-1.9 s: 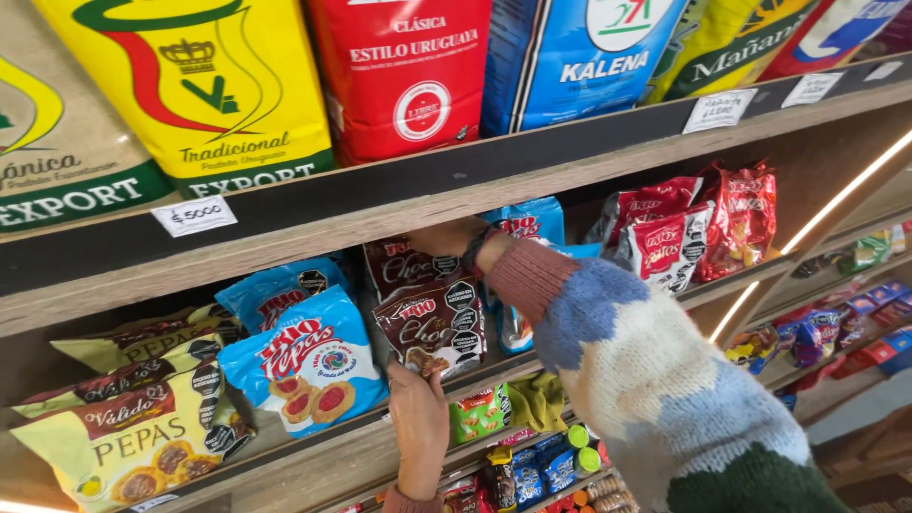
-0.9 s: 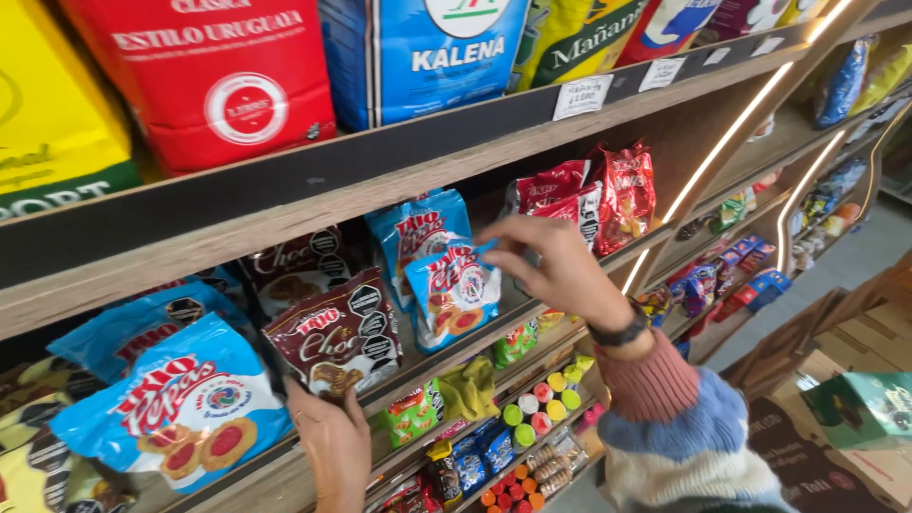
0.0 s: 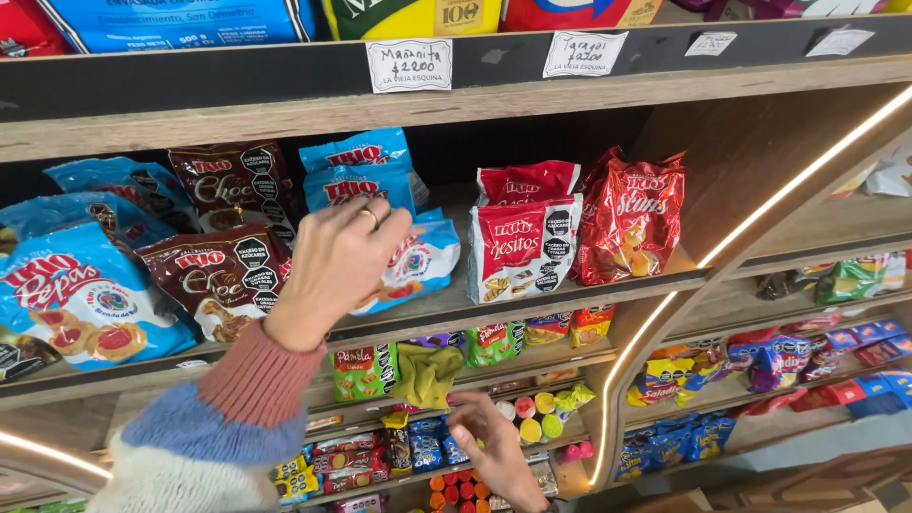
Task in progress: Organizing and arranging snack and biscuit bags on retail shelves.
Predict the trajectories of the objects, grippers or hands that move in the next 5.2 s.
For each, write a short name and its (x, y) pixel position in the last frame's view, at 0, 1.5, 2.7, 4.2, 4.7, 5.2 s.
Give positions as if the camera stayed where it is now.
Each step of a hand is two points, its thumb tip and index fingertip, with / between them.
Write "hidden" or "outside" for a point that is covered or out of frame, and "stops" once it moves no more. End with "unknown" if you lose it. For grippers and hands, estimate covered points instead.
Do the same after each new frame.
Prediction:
blue Trio Pepas biscuit bag: (406, 265) outside (384, 468) (433, 442) (423, 435) (361, 448)
left hand: (399, 227)/(381, 233) outside/(363, 509) (356, 412)/(406, 423) (392, 420)/(392, 409) (396, 430)/(407, 421) (362, 449)/(331, 433)
right hand: (449, 433)/(451, 399) outside (425, 452)/(422, 470) (451, 463)/(480, 438) (449, 451)/(477, 425) (395, 445)/(427, 423)

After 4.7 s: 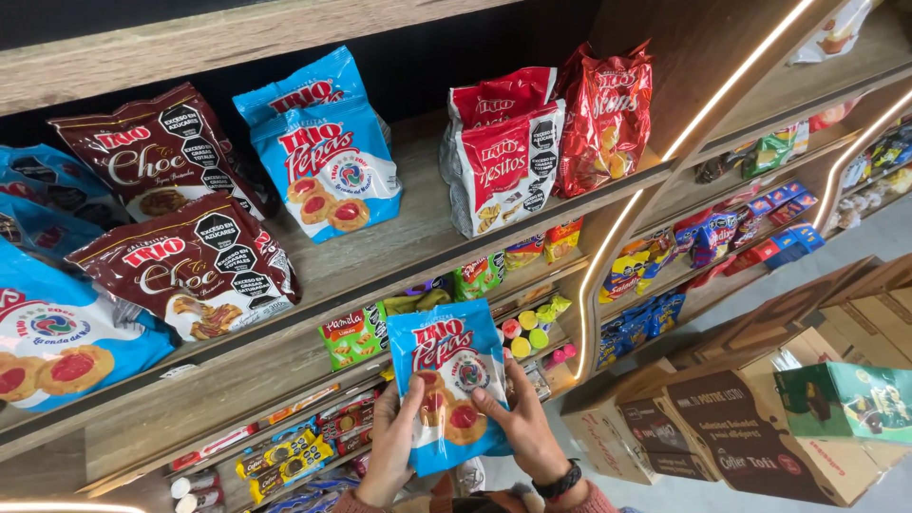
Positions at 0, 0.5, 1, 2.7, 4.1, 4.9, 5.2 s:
blue Trio Pepas biscuit bag: (450, 385) (383, 413) hidden (251, 358) stops
blue Trio Pepas biscuit bag: (328, 171) (328, 171) (328, 171) (356, 205) (463, 497) (455, 510) (446, 506)
left hand: (418, 387)/(424, 375) (385, 414)/(342, 406) (249, 406)/(233, 392) (391, 435)/(387, 409) (417, 460)/(411, 461) (461, 499)/(452, 441) (454, 459)/(446, 456)
right hand: (477, 393)/(493, 362) (414, 401)/(436, 372) (316, 399)/(312, 382) (405, 238)/(427, 193) (523, 449)/(507, 422) (492, 450)/(481, 442) (490, 439)/(495, 448)

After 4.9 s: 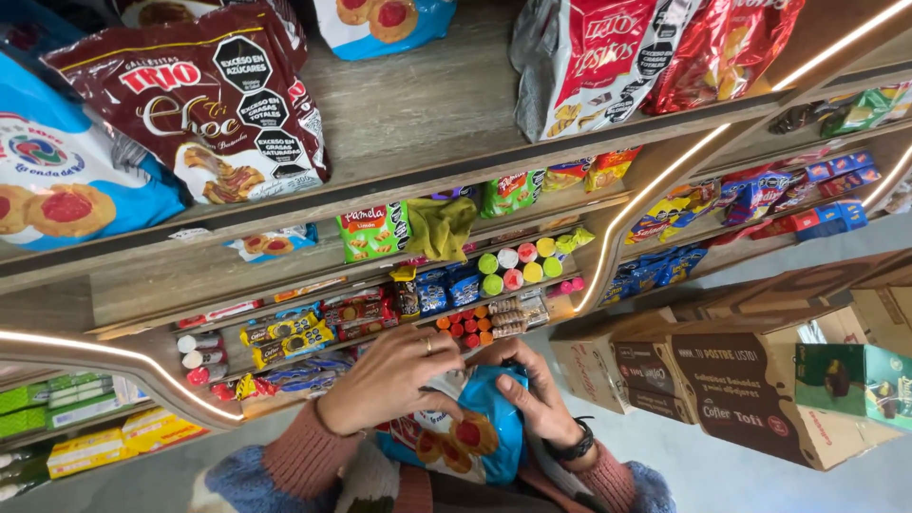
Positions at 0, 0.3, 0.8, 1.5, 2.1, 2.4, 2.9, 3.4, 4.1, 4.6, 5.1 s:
blue Trio Pepas biscuit bag: (456, 427) (450, 424) (441, 419) (442, 419) (459, 336) (451, 321) (461, 434) (436, 441) (431, 426) (427, 408) (431, 394)
left hand: (459, 418)/(458, 364) (457, 381)/(449, 377) (392, 406)/(381, 398) (427, 403)/(429, 379) (371, 379)/(385, 328) (449, 364)/(446, 327) (435, 395)/(437, 373) (364, 489)/(407, 419) (359, 480)/(352, 429) (407, 466)/(372, 417) (395, 391)/(364, 388)
right hand: (498, 379)/(488, 370) (497, 368)/(500, 377) (488, 383)/(493, 388) (472, 418)/(479, 394) (501, 360)/(503, 324) (509, 385)/(509, 305) (532, 477)/(486, 414) (510, 453)/(507, 420) (509, 449)/(518, 436) (459, 423)/(448, 421) (497, 358)/(501, 348)

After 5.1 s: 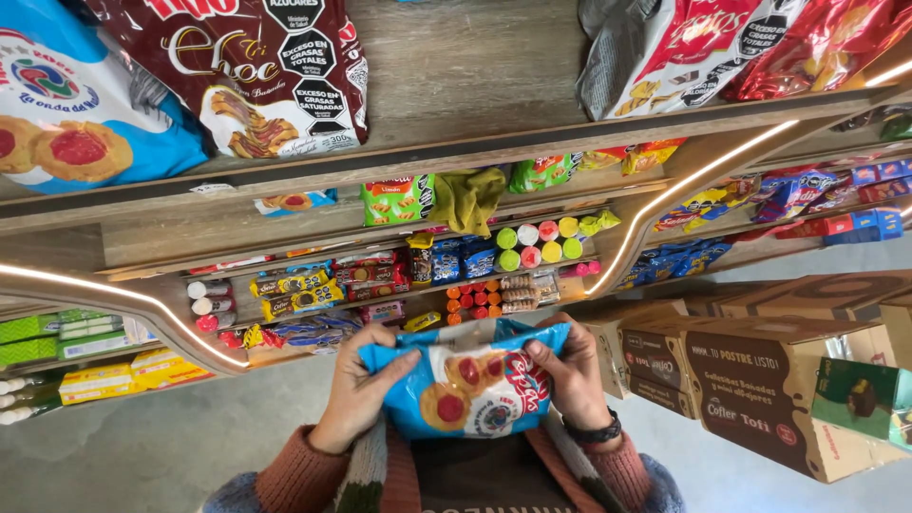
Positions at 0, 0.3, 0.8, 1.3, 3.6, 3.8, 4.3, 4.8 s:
blue Trio Pepas biscuit bag: (465, 382) (460, 360) (420, 338) (213, 275) (215, 229) stops
blue Trio Pepas biscuit bag: outside outside outside outside (551, 231) (509, 372) (483, 407) (480, 410)
left hand: (423, 372)/(392, 365) (426, 369)/(424, 343) (391, 366)/(396, 336) (218, 294)/(224, 281) (367, 269)/(363, 243) (447, 336)/(440, 270) (451, 348)/(451, 342) (418, 344)/(417, 336)
right hand: (530, 351)/(535, 340) (507, 367)/(496, 333) (473, 357)/(467, 309) (397, 322)/(384, 302) (611, 280)/(685, 207) (565, 379)/(565, 298) (539, 376)/(519, 340) (537, 357)/(527, 350)

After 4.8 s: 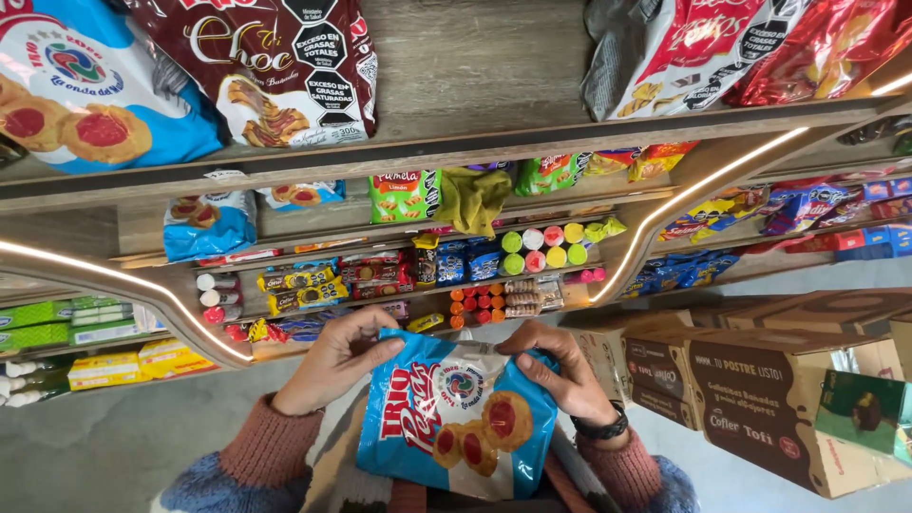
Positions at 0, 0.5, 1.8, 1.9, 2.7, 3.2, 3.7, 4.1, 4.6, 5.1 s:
blue Trio Pepas biscuit bag: (456, 416) (444, 429) (475, 309) (479, 316) (459, 456) (479, 461) (491, 407) (532, 315) (497, 315) (494, 302)
left hand: (399, 348)/(399, 339) (423, 382)/(424, 359) (426, 346)/(439, 301) (443, 355)/(446, 299) (434, 439)/(479, 401) (457, 470)/(486, 410) (453, 411)/(478, 368) (508, 363)/(509, 320) (452, 314)/(465, 309) (435, 292)/(483, 287)
right hand: (517, 364)/(508, 357) (493, 390)/(479, 368) (539, 325)/(535, 303) (531, 344)/(533, 310) (531, 464)/(531, 459) (538, 471)/(530, 438) (572, 363)/(569, 336) (521, 388)/(564, 311) (490, 402)/(543, 310) (492, 367)/(518, 312)

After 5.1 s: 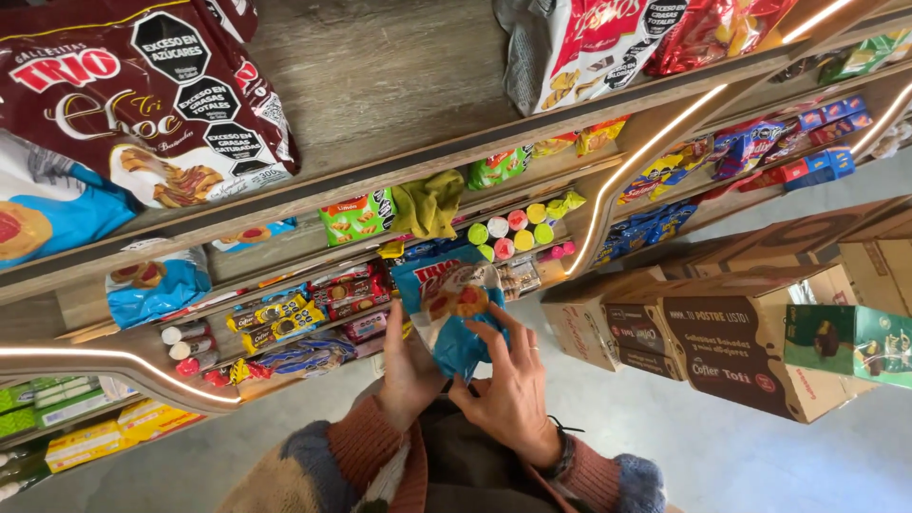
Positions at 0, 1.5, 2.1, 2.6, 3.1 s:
blue Trio Pepas biscuit bag: (453, 306) (435, 334) (454, 332) (438, 9) (363, 22)
left hand: (398, 304)/(447, 291) (417, 352)/(406, 315) (438, 399)/(421, 315) (429, 80)/outside (356, 15)/outside
right hand: (464, 370)/(480, 312) (461, 340)/(460, 321) (482, 353)/(479, 315) (433, 62)/outside outside

